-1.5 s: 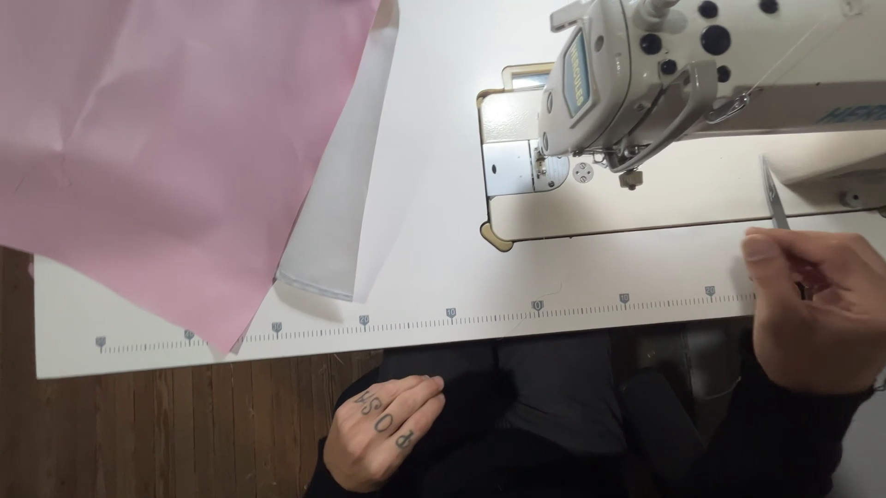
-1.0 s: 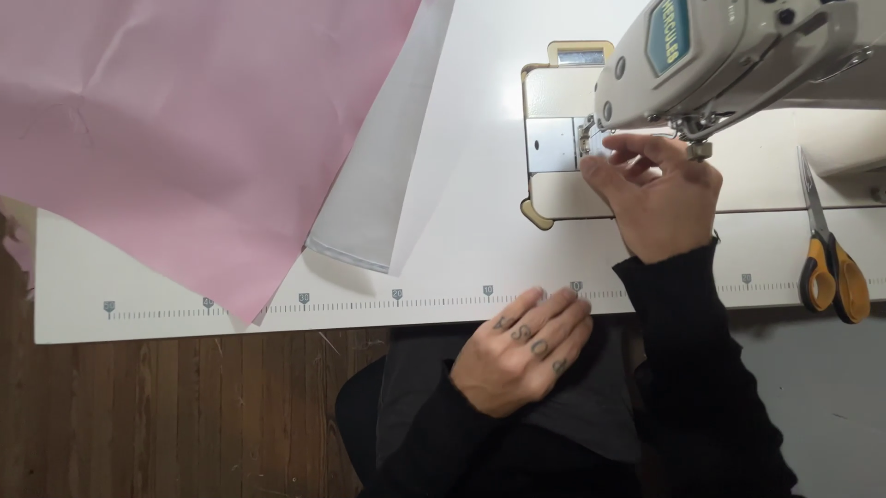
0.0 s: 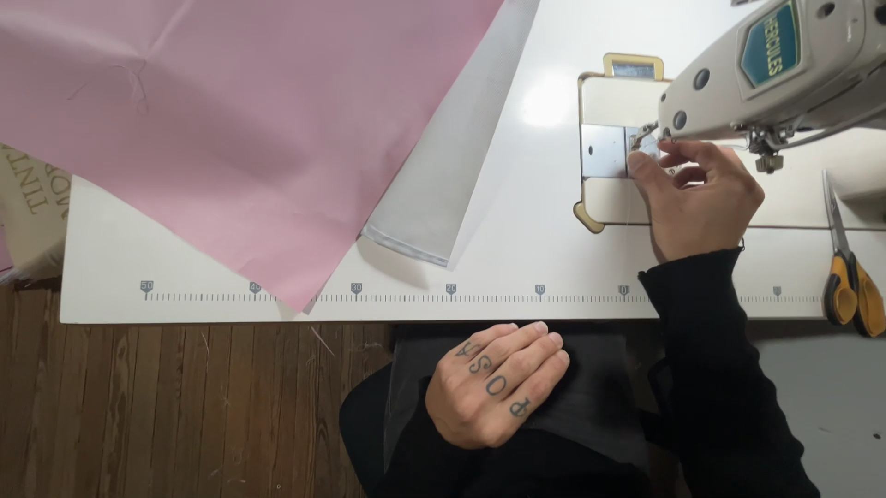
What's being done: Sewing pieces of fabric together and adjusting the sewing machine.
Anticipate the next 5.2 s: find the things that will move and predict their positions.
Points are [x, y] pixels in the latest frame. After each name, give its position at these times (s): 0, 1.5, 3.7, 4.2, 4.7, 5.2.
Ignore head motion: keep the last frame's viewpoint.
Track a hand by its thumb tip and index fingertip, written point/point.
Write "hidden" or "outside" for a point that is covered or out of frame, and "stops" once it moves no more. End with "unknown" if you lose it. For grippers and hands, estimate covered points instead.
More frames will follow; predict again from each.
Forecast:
thin sewing thread: hidden [711, 203] [606, 114] [596, 166] [636, 177] [657, 185]
left hand: [554, 354]/[563, 348] [717, 296]/[722, 284] [617, 147]/[607, 142] [590, 166]/[587, 161] [627, 204]/[616, 163] [662, 205]/[655, 196]
right hand: [637, 156]/[657, 151] [769, 285]/[765, 279] [627, 226]/[647, 178] [633, 175]/[654, 140] [646, 182]/[652, 175] [661, 192]/[666, 185]

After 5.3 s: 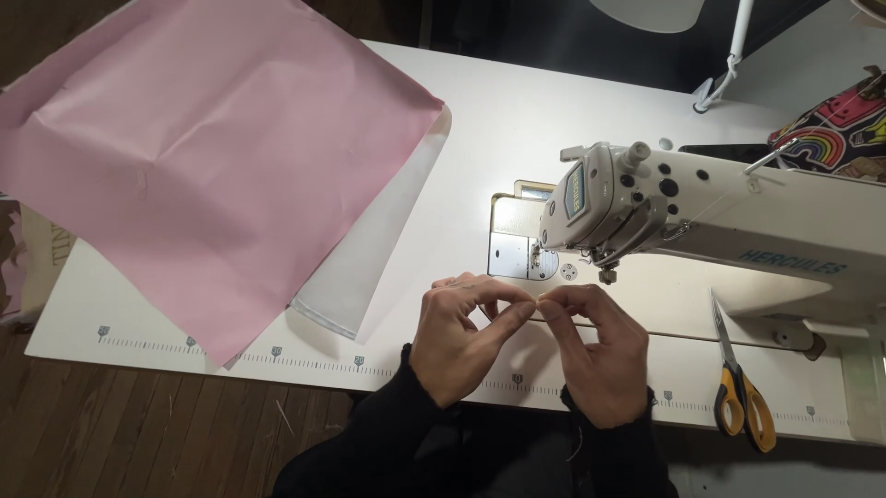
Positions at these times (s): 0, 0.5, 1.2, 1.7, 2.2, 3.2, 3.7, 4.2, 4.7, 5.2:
thin sewing thread: [537, 297] [498, 258] hidden hidden hidden hidden hidden hidden hidden hidden
left hand: [535, 309]/[532, 305] [494, 245]/[489, 251] [498, 226]/[493, 236] [494, 232]/[494, 236] [497, 229]/[489, 241] unknown
right hand: [544, 306]/[549, 299] [503, 308]/[506, 288] [491, 334]/[504, 300] [564, 280]/[593, 246] [572, 292]/[612, 256] [577, 299]/[615, 263] [574, 293]/[583, 273] [566, 288]/[570, 276] [558, 267]/[566, 245] [614, 232]/[584, 226]

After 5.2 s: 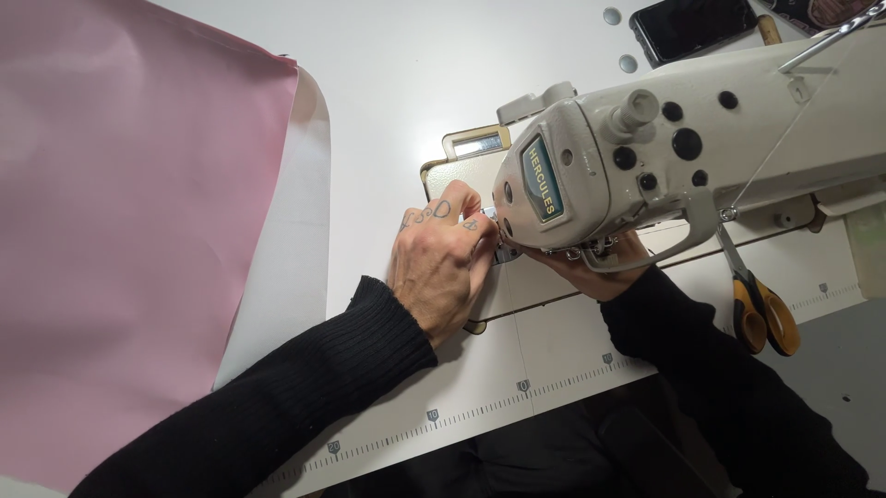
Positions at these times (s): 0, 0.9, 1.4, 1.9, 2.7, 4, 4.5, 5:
thin sewing thread: hidden [517, 326] hidden hidden [549, 310] [555, 330] [492, 392] [393, 416]
left hand: [493, 240]/[479, 239] [495, 244]/[488, 241] [492, 240]/[489, 235] [516, 334]/[527, 305] [547, 366]/[551, 357] [549, 385]/[563, 400] [482, 464]/[481, 437] [512, 442]/[505, 388]
right hand: [594, 195]/[551, 187] [553, 233]/[534, 212] [549, 266]/[561, 236] [659, 370]/[674, 371] [638, 373]/[640, 355] [620, 332]/[612, 302] [558, 326]/[507, 297] [514, 334]/[503, 285]

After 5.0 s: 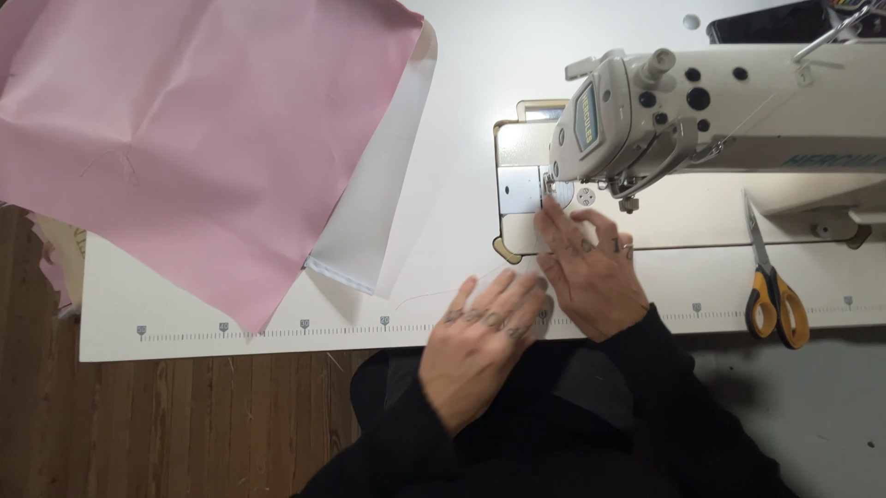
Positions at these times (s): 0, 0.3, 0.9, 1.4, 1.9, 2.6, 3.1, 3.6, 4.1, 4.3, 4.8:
pink fabric with white backing: [215, 131] [215, 131] [215, 131] [215, 131] [215, 131] [215, 131] [210, 124] [235, 199] [360, 305] [357, 342] [438, 347]
thin sewing thread: [429, 295] [488, 283] hidden hidden hidden hidden hidden hidden hidden hidden hidden
left hand: [521, 329]/[525, 283] [487, 332]/[488, 287] [534, 290]/[526, 236] [517, 260]/[496, 210] [526, 145]/[479, 91] [339, 259]/[318, 220] [412, 30]/[405, 22] outside unknown
right hand: [542, 260]/[541, 217] [557, 255]/[552, 217] [564, 256]/[554, 218] [559, 255]/[556, 214] [582, 296]/[579, 260] [594, 279]/[601, 277] [375, 346]/[377, 300] [437, 403]/[487, 371] [232, 344]/[306, 94] [264, 416]/[297, 331] [444, 280]/[447, 264]

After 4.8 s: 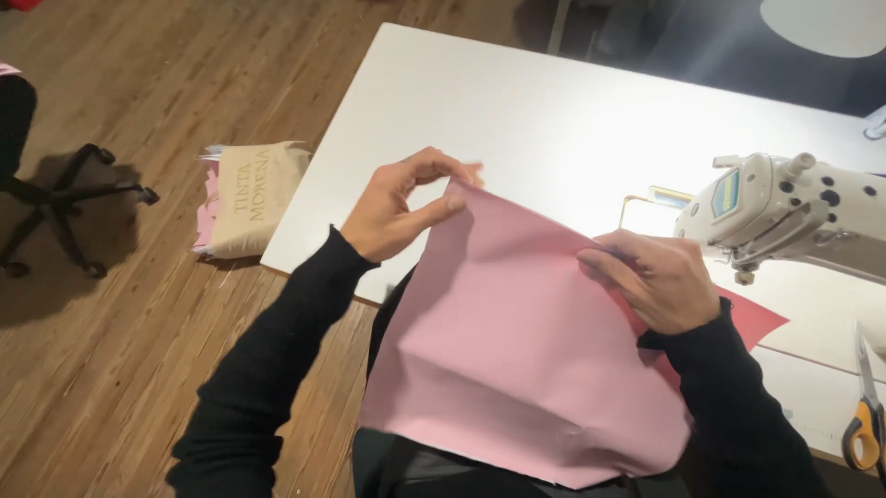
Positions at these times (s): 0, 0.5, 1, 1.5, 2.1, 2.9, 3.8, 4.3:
pink fabric with white backing: [526, 346] [535, 375] [527, 388] [525, 393] [525, 393] [554, 387] [436, 293] [458, 300]
left hand: [465, 203]/[466, 194] [465, 214]/[467, 214] [464, 221]/[465, 222] [468, 225]/[466, 222] [467, 226]/[465, 224] [469, 229]/[469, 234] [595, 193]/[592, 188] [646, 215]/[647, 208]
right hand: [586, 260]/[587, 253] [596, 271]/[608, 263] [641, 301]/[649, 294] [657, 315]/[661, 310] [678, 322]/[684, 316] [685, 327]/[691, 330] [562, 399]/[555, 408] [585, 432]/[589, 449]

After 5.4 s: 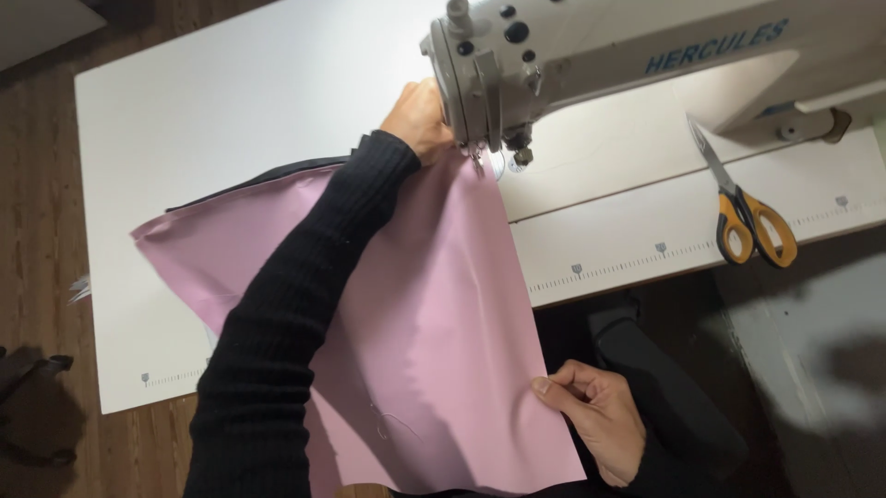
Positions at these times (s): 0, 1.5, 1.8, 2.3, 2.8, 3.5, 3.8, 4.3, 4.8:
pink fabric with white backing: [381, 311] [382, 311] [382, 315] [377, 310] [369, 315] [370, 320] [367, 320] [355, 304] [345, 307]
left hand: [483, 119]/[471, 113] [479, 219]/[485, 184] [478, 221]/[486, 180] [480, 226]/[485, 182] [480, 230]/[481, 184] [478, 235]/[479, 180] [479, 234]/[478, 178] [499, 259]/[485, 215] [476, 235]/[469, 238]
right hand: [541, 384]/[541, 398] [557, 392]/[556, 404] [557, 398]/[560, 411] [550, 405]/[556, 420] [551, 418]/[559, 432] [549, 415]/[557, 430] [548, 416]/[560, 432] [520, 414]/[540, 419] [440, 424]/[472, 431]

